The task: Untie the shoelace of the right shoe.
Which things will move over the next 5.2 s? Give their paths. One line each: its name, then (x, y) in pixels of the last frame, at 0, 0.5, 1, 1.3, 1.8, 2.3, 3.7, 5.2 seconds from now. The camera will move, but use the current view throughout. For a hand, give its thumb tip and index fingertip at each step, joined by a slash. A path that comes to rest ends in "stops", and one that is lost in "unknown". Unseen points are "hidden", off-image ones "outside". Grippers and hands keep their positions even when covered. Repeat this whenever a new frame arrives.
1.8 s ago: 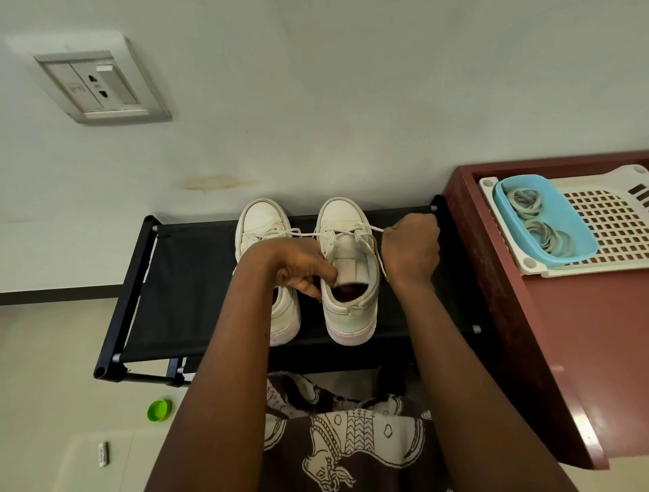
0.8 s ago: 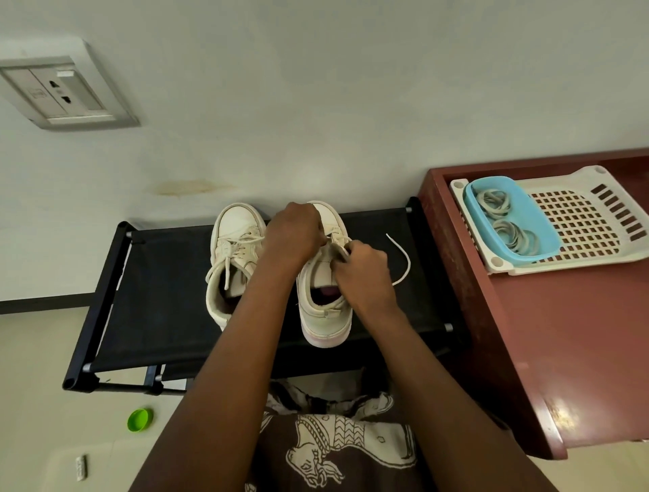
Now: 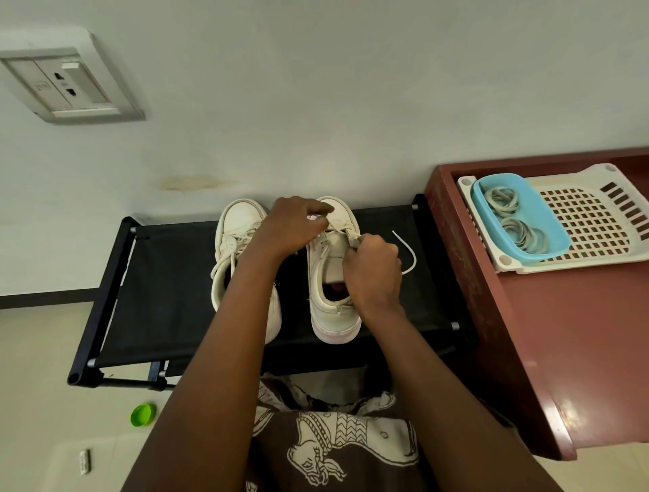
white shoelace: (337, 231) (318, 225) (340, 231) (334, 231) (309, 228) (327, 229) (340, 235) (318, 234)
left hand: (321, 218)/(331, 206) (286, 205)/(295, 202) (327, 217)/(328, 216) (316, 214)/(314, 215) (267, 205)/(273, 200) (307, 213)/(310, 217) (329, 228)/(328, 227) (289, 233)/(300, 236)
right hand: (358, 241)/(356, 245) (359, 244)/(357, 247) (357, 243)/(357, 246) (356, 243)/(355, 247) (358, 244)/(355, 247) (357, 243)/(356, 248) (359, 244)/(355, 248) (341, 232)/(333, 231)

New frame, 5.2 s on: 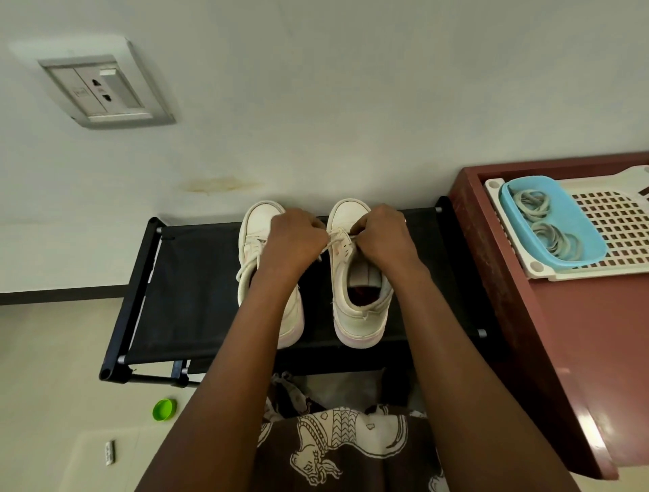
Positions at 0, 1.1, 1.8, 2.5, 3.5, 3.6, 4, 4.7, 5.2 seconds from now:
white shoelace: (342, 237) (346, 234) (334, 236) (337, 235) (369, 228) (345, 235) (335, 235) (367, 232) (387, 227)
left hand: (314, 236)/(325, 239) (347, 258)/(339, 261) (345, 267)/(340, 270) (346, 268)/(343, 272) (346, 263)/(346, 263) (347, 261)/(343, 260) (347, 261)/(344, 261) (346, 263)/(348, 266) (347, 261)/(342, 256)
right hand: (364, 235)/(356, 234) (383, 225)/(379, 228) (357, 236)/(361, 230) (363, 227)/(361, 219) (404, 213)/(410, 202) (366, 228)/(367, 217) (362, 224)/(374, 219) (388, 227)/(380, 225) (419, 216)/(420, 222)

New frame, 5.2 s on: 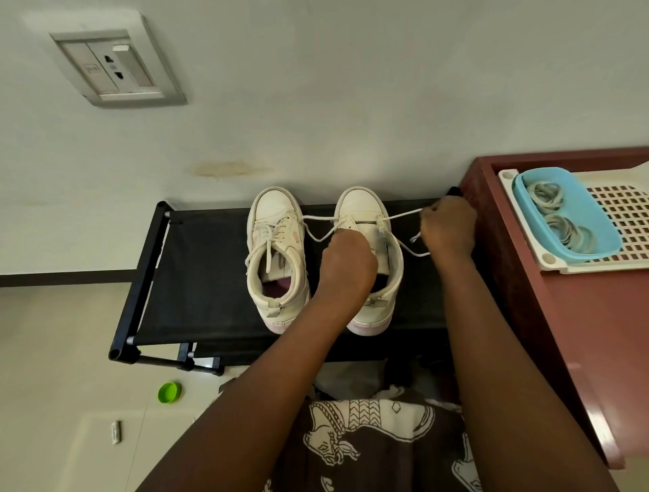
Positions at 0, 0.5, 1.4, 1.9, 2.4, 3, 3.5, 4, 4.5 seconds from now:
white shoelace: (398, 216) (403, 219) (390, 214) (406, 234) (410, 223) (387, 219) (410, 227) (430, 242) (418, 251)
left hand: (357, 248)/(352, 244) (351, 253)/(348, 249) (354, 250)/(348, 245) (356, 252)/(352, 250) (357, 249)/(351, 245) (355, 248)/(350, 245) (358, 247)/(350, 242) (359, 250)/(353, 249) (408, 230)/(404, 212)
right hand: (430, 205)/(431, 212) (417, 224)/(421, 228) (403, 209)/(400, 210) (412, 214)/(415, 208) (436, 203)/(432, 204) (379, 220)/(373, 217) (433, 206)/(424, 205) (471, 231)/(480, 227) (415, 283)/(415, 219)

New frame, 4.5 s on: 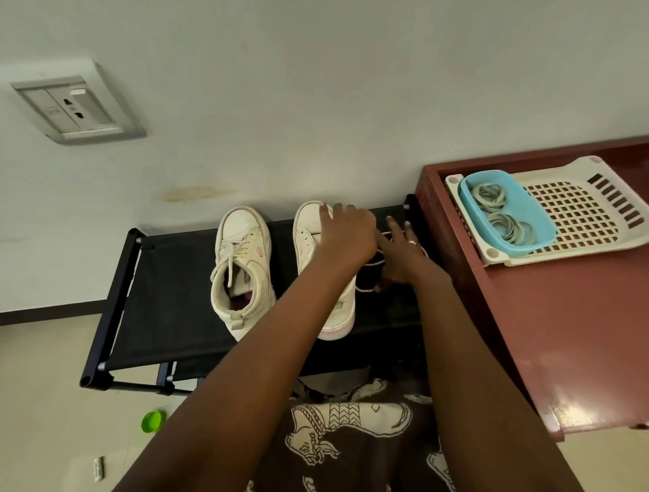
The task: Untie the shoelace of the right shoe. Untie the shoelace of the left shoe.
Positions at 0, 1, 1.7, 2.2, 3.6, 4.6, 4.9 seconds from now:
white shoelace: (377, 256) (573, 245) outside outside hidden hidden hidden
white shoelace: (232, 257) (232, 257) (232, 257) (232, 257) (235, 258) (234, 225) (239, 228)
left hand: (362, 236)/(359, 220) (563, 258)/(563, 255) (631, 269)/(623, 266) (587, 280)/(581, 251) (222, 260)/(227, 251) (233, 265)/(236, 250) (229, 272)/(235, 255)
right hand: (378, 286)/(375, 226) (591, 224)/(599, 214) outside outside/(630, 261) (226, 249)/(242, 250) (250, 177)/(240, 181) (265, 161)/(255, 161)

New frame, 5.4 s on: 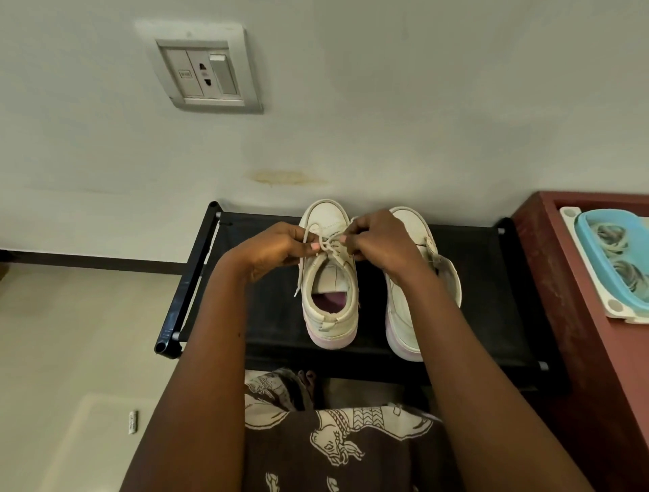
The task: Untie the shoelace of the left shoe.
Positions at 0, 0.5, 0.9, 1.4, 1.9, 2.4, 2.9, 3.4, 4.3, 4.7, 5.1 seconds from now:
white shoelace: (327, 243) (319, 243) (317, 237) (324, 247) (329, 252) (330, 250) (337, 242) (319, 246) (331, 247) (303, 241) (331, 247)
left hand: (319, 251)/(329, 252) (306, 246)/(323, 247) (296, 237)/(306, 240) (220, 201)/(229, 211) (326, 273)/(321, 247) (313, 269)/(321, 248) (336, 244)/(330, 241) (299, 246)/(309, 238) (322, 246)/(327, 236) (260, 211)/(263, 212) (320, 250)/(327, 238)
right hand: (341, 239)/(341, 244) (335, 251)/(333, 251) (342, 241)/(341, 239) (405, 204)/(410, 192) (326, 262)/(332, 240) (349, 253)/(346, 254) (350, 256)/(356, 259) (345, 257)/(354, 252) stops

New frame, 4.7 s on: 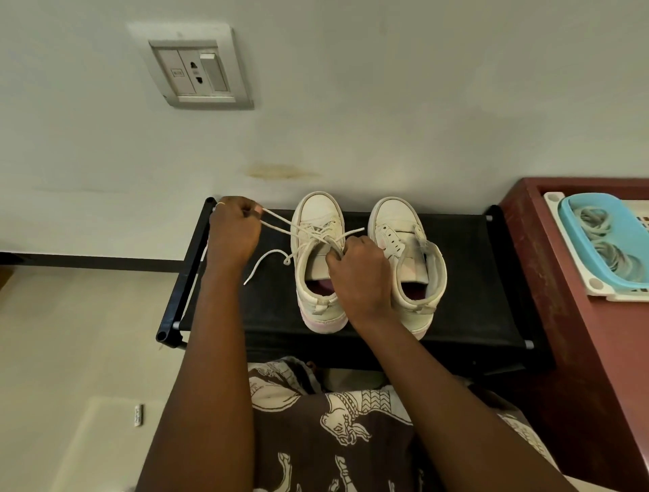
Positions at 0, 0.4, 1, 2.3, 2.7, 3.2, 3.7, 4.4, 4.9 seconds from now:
white shoelace: (296, 231) (322, 235) (301, 234) (310, 234) (313, 234) (302, 239) (306, 235) (315, 232) (304, 235)
left hand: (254, 203)/(257, 204) (311, 238)/(318, 227) (279, 225)/(283, 229) (322, 275)/(314, 277) (306, 260)/(303, 271) (303, 256)/(296, 265) (303, 257)/(302, 265) stops
right hand: (334, 243)/(345, 244) (335, 243)/(345, 241) (334, 244)/(346, 245) (323, 230)/(321, 228) (337, 226)/(336, 216) (319, 234)/(318, 231) (321, 237)/(321, 218) (356, 214)/(358, 201) (318, 233)/(314, 231)

